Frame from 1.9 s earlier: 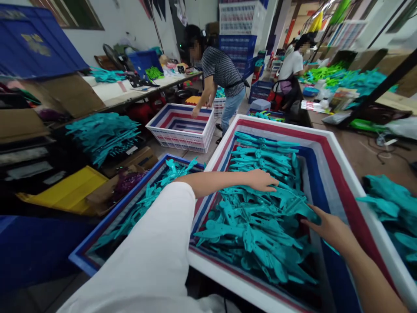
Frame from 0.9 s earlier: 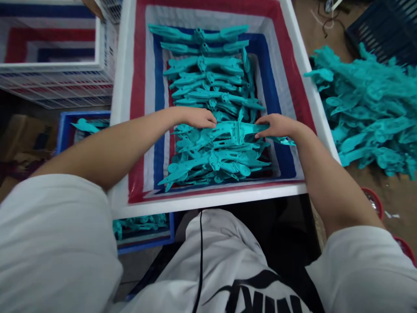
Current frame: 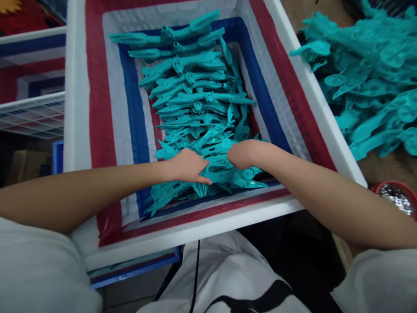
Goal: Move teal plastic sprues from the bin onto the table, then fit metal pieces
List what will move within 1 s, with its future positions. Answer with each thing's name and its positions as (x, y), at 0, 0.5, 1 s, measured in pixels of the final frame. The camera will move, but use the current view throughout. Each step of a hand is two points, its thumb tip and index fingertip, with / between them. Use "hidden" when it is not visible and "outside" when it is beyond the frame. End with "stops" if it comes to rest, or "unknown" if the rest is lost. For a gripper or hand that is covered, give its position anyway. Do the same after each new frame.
left hand: (209, 184)/(199, 171) (197, 111)/(198, 96) (197, 112)/(197, 105)
right hand: (242, 164)/(241, 172) (254, 121)/(246, 117) (250, 129)/(238, 125)

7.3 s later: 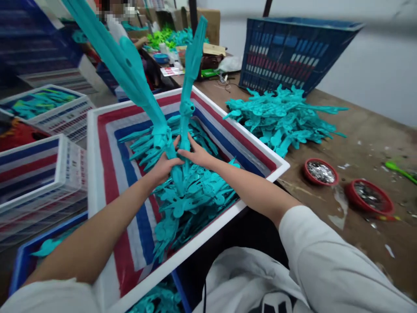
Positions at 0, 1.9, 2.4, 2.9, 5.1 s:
teal plastic sprue: hidden (210, 183) (159, 145) (155, 126) hidden
left hand: (189, 159)/(186, 138) (189, 201)/(193, 198) (184, 165)/(181, 160) (189, 157)/(177, 143) (190, 179)/(188, 184)

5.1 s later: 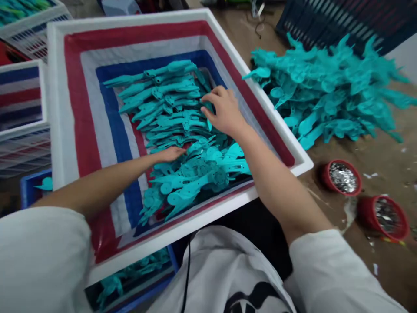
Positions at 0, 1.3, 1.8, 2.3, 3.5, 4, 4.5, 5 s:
teal plastic sprue: hidden (88, 53) (107, 72) hidden outside hidden hidden hidden
teal plastic sprue: hidden hidden (197, 38) (194, 139) hidden hidden hidden hidden
left hand: (187, 151)/(185, 155) (130, 74)/(143, 97) (132, 83)/(141, 95) unknown
right hand: (199, 108)/(201, 104) (179, 127)/(183, 119) (189, 108)/(197, 106) (207, 146)/(211, 143) outside (206, 82)/(210, 63) (192, 114)/(191, 119) (210, 92)/(209, 96)

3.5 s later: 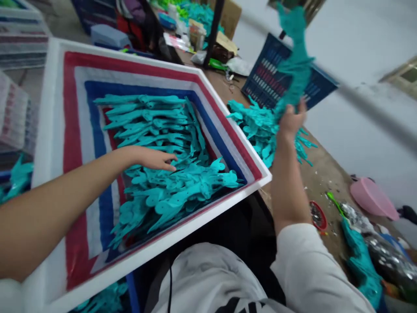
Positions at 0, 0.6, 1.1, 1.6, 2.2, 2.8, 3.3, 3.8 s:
bunch of teal plastic sprues: hidden hidden hidden (209, 122) (129, 42) (116, 72) (142, 81) (47, 43)
left hand: (175, 168)/(177, 159) (174, 179)/(171, 180) unknown
right hand: (305, 98)/(300, 92) (208, 114)/(211, 103) (192, 133)/(189, 137) (207, 120)/(205, 122) (150, 140)/(165, 106) (150, 147)/(147, 117) (162, 128)/(161, 112) (206, 122)/(202, 122)

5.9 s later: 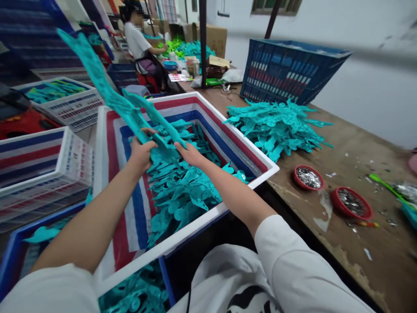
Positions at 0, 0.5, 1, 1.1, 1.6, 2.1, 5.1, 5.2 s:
bunch of teal plastic sprues: (125, 106) (204, 171) (127, 113) (115, 114) (145, 115) (185, 77) hidden hidden
teal plastic sprue: (158, 117) (167, 109) (176, 101) (143, 121) (154, 123) (216, 51) hidden hidden
left hand: (160, 144)/(151, 134) (180, 179)/(184, 173) (166, 139)/(164, 136) (163, 132)/(168, 135) (170, 141)/(172, 140) (176, 146)/(180, 144) unknown

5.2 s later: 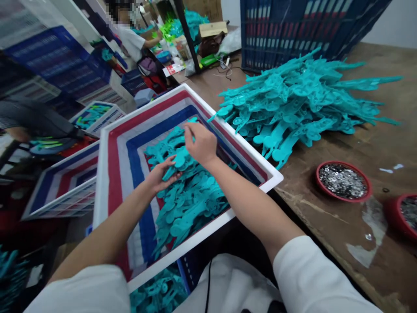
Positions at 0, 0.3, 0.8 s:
teal plastic sprue: (182, 158) (149, 146) hidden
teal plastic sprue: hidden (174, 139) (111, 113)
left hand: (179, 161)/(181, 152) (153, 178)/(154, 161) unknown
right hand: (184, 126)/(180, 126) (170, 142)/(183, 156) (134, 168)/(139, 142)

